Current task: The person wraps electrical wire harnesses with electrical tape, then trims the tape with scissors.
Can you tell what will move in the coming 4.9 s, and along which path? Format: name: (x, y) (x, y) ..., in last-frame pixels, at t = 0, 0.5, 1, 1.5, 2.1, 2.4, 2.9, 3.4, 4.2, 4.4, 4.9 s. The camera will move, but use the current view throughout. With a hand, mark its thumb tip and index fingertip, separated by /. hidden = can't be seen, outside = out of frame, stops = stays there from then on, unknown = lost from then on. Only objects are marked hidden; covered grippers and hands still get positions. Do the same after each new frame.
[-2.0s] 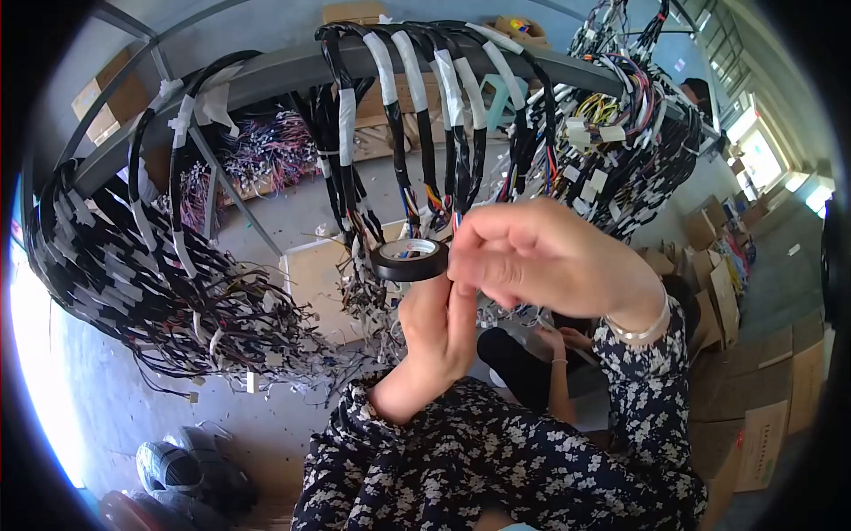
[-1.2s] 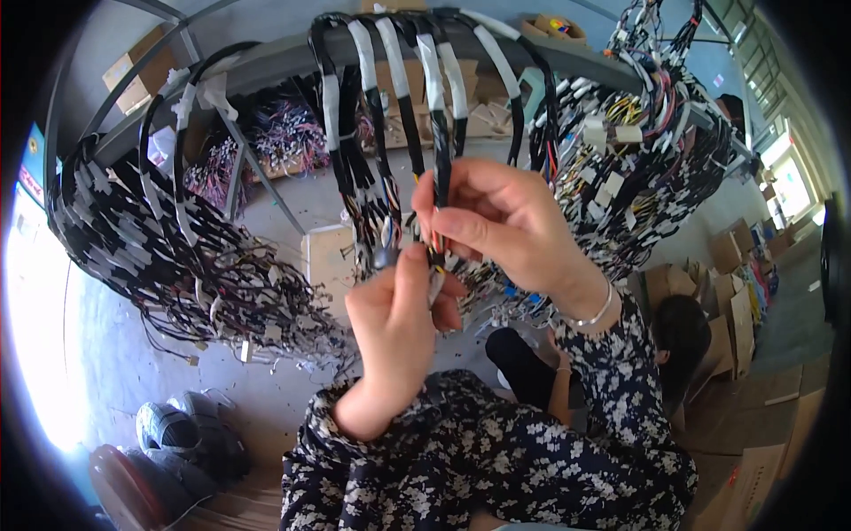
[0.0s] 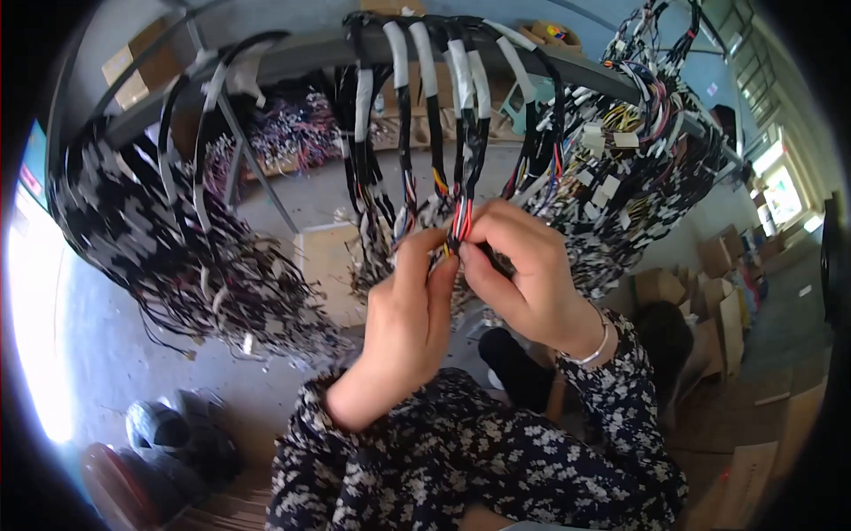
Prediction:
black electrical tape roll: hidden hidden (461, 277) (473, 257) hidden hidden hidden (522, 303) (483, 239) (466, 244) (488, 227)
black harness with red and white wires: (461, 219) (472, 218) (471, 214) (467, 220) (470, 218) (473, 223) (407, 196) (422, 205) stops
black harness with yellow and red wires: (458, 204) (458, 204) (458, 204) (458, 204) (458, 204) (458, 204) (458, 204) (442, 214) (451, 231) (442, 229) (427, 235)
left hand: (440, 261)/(434, 249) (460, 251)/(456, 233) (501, 275)/(483, 249) (437, 226)/(471, 278) (461, 264)/(467, 263) (464, 271)/(455, 259) (378, 231)/(391, 212) (429, 227)/(415, 213) (428, 256)/(425, 234) (402, 241)/(423, 230) (411, 254)/(388, 229)
right hand: (469, 252)/(474, 242) (484, 258)/(489, 245) (497, 213)/(486, 250) (502, 206)/(493, 152) (471, 256)/(459, 255) (480, 263)/(484, 256) (521, 292)/(498, 305) (524, 274)/(482, 291) (487, 264)/(465, 227) (480, 252)/(461, 219) (482, 249)/(476, 189)

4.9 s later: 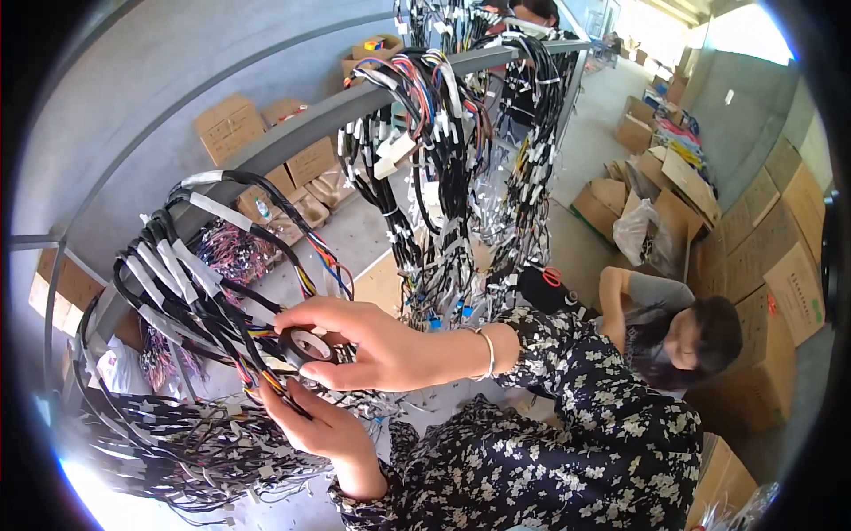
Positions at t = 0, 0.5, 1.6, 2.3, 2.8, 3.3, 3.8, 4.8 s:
black electrical tape roll: (310, 346) (307, 342) (312, 357) (309, 367) (318, 366) (319, 371) hidden hidden
black harness with yellow and red wires: (273, 381) (273, 387) (291, 384) (268, 399) (272, 397) (274, 390) (270, 376) (265, 352)
left hand: (291, 385)/(261, 377) (290, 396)/(299, 375) (311, 386)/(303, 371) (284, 397)/(282, 390) (287, 397)/(286, 389) (313, 394)/(287, 389) (288, 355)/(279, 362) (261, 382)/(253, 383)
right hand: (314, 370)/(281, 322) (327, 360)/(280, 329) (332, 374)/(288, 347) (324, 385)/(291, 362) (335, 375)/(295, 361) (318, 402)/(296, 374) (265, 381)/(279, 368) (271, 380)/(284, 369)

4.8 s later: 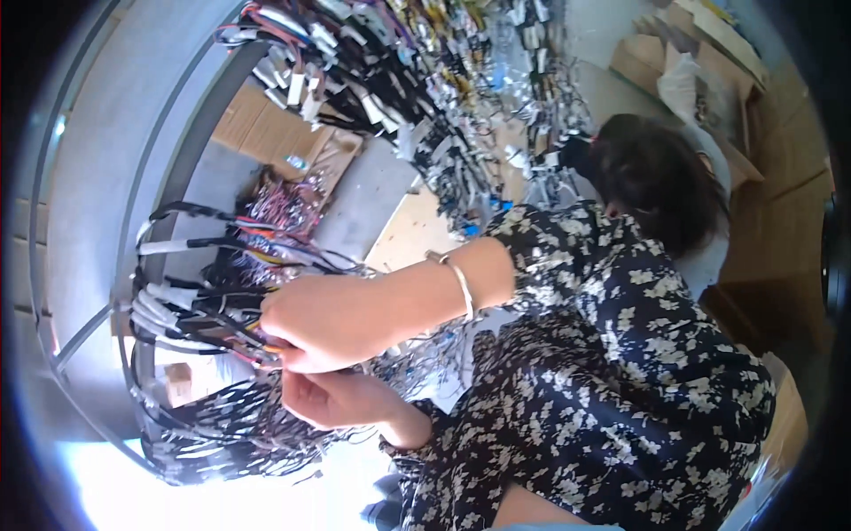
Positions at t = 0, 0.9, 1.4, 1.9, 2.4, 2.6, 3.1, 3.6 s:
black electrical tape roll: hidden (328, 335) (322, 387) (311, 356) (328, 342) (331, 328) (340, 327) (347, 348)
black harness with yellow and red wires: (271, 350) (299, 349) (308, 349) (305, 351) (302, 359) (304, 351) (305, 341) (329, 314)
left hand: (288, 372)/(285, 373) (337, 341)/(323, 350) (348, 341)/(330, 355) (317, 359)/(348, 369) (307, 357)/(328, 375) (316, 359)/(324, 351) (330, 346)/(340, 326) (353, 322)/(338, 320)
right hand: (289, 371)/(302, 354) (324, 368)/(329, 338) (316, 398)/(319, 367) (290, 328)/(295, 328) (329, 373)/(308, 352) (333, 355)/(319, 338) (336, 339)/(320, 329) (357, 392)/(329, 336)

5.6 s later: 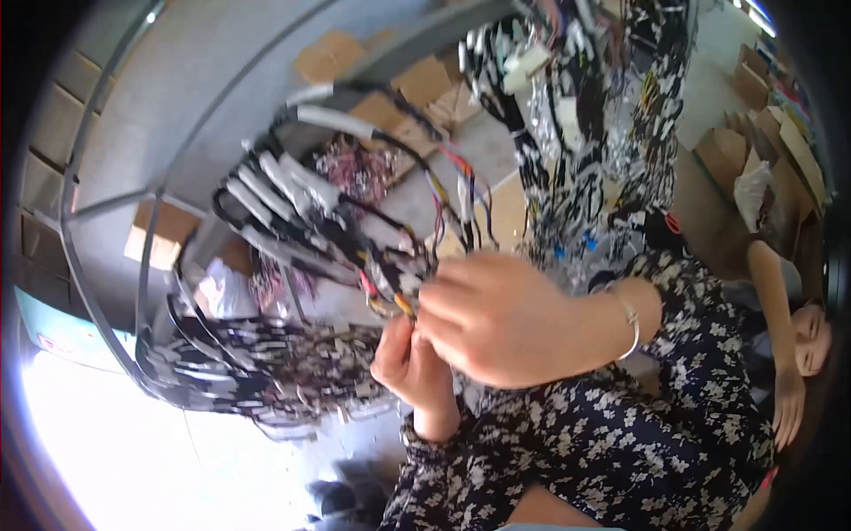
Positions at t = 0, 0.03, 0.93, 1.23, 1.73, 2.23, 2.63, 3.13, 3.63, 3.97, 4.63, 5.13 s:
black electrical tape roll: hidden hidden (443, 272) (482, 265) (428, 252) (405, 277) (411, 273) (412, 275) (415, 275) (415, 262) (403, 283) (399, 274)
black harness with yellow and red wires: (403, 305) (400, 306) (358, 301) stops
black harness with yellow, blue and red wires: hidden hidden (383, 273) (356, 290) (375, 287) (399, 291) (409, 279) (409, 283) (411, 281) (396, 284) (389, 294) (388, 287)
left hand: (419, 315)/(416, 311) (419, 317)/(418, 311) (395, 311)/(364, 288) (374, 291)/(372, 264) (367, 308)/(392, 270) (388, 320)/(387, 279) (405, 296)/(400, 267) (403, 302)/(396, 277) (406, 297)/(399, 281) (387, 298)/(395, 289) (416, 309)/(383, 290) (388, 314)/(373, 283)
right hand: (450, 344)/(454, 327) (452, 346)/(456, 329) (430, 269)/(403, 256) (480, 284)/(439, 253) (430, 270)/(395, 234) (421, 311)/(384, 245) (426, 312)/(387, 254) (428, 312)/(388, 262) (431, 313)/(383, 264) (417, 295)/(396, 268) (400, 311)/(385, 271) (404, 297)/(375, 271)

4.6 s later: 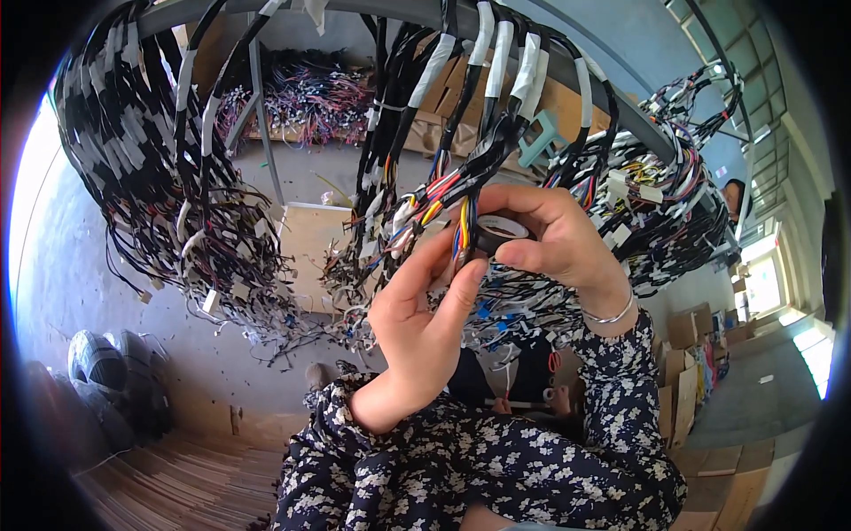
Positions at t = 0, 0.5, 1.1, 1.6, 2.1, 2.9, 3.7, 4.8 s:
black electrical tape roll: (501, 235) (494, 225) (487, 231) (496, 239) (503, 246) (427, 238) hidden (444, 222)
black harness with yellow, blue and red wires: (463, 231) (467, 225) (450, 229) (452, 223) (465, 205) (460, 227) (449, 218) (487, 220)
left hand: (472, 266)/(448, 222) (446, 247)/(442, 208) (426, 236)/(438, 227) (454, 254)/(442, 238) (468, 239)/(462, 224) (442, 233)/(457, 238) (448, 241)/(449, 245) (470, 225)/(481, 243)
right hand: (502, 257)/(465, 209) (485, 246)/(462, 200) (479, 249)/(453, 206) (487, 248)/(462, 225) (473, 264)/(482, 234) (397, 184)/(394, 193) (469, 233)/(461, 226) (514, 191)/(501, 191)

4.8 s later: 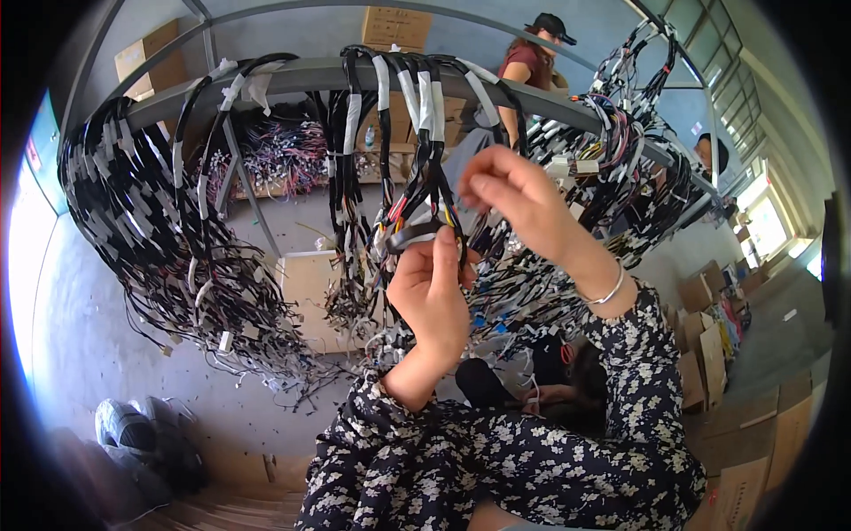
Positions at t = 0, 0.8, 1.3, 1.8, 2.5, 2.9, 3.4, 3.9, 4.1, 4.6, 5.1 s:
black electrical tape roll: (416, 236) (400, 239) hidden hidden (502, 351) (509, 351) (557, 312) (589, 283) (567, 303) (532, 294) (488, 283)
black harness with yellow, blue and red wires: (453, 226) (428, 238) hidden hidden (387, 236) (411, 207) (386, 207) (412, 228) (424, 243) (456, 251) (448, 249)
left hand: (438, 233)/(454, 248) (407, 238)/(429, 243) (381, 229)/(405, 227) (378, 224)/(372, 222) (390, 253)/(381, 232) (457, 244)/(424, 192) (401, 213)/(397, 192) (423, 243)/(416, 206) (436, 254)/(427, 216) (447, 284)/(444, 245) (447, 282)/(443, 235)
right hand: (469, 194)/(460, 198) (457, 254)/(399, 222) (434, 239)/(403, 229) (446, 271)/(447, 262) (495, 328)/(486, 351) (499, 328)/(481, 344) (495, 346)/(481, 357) (601, 270)/(586, 266) (585, 285)/(564, 283) (512, 287)/(494, 291) (485, 305)/(476, 300)

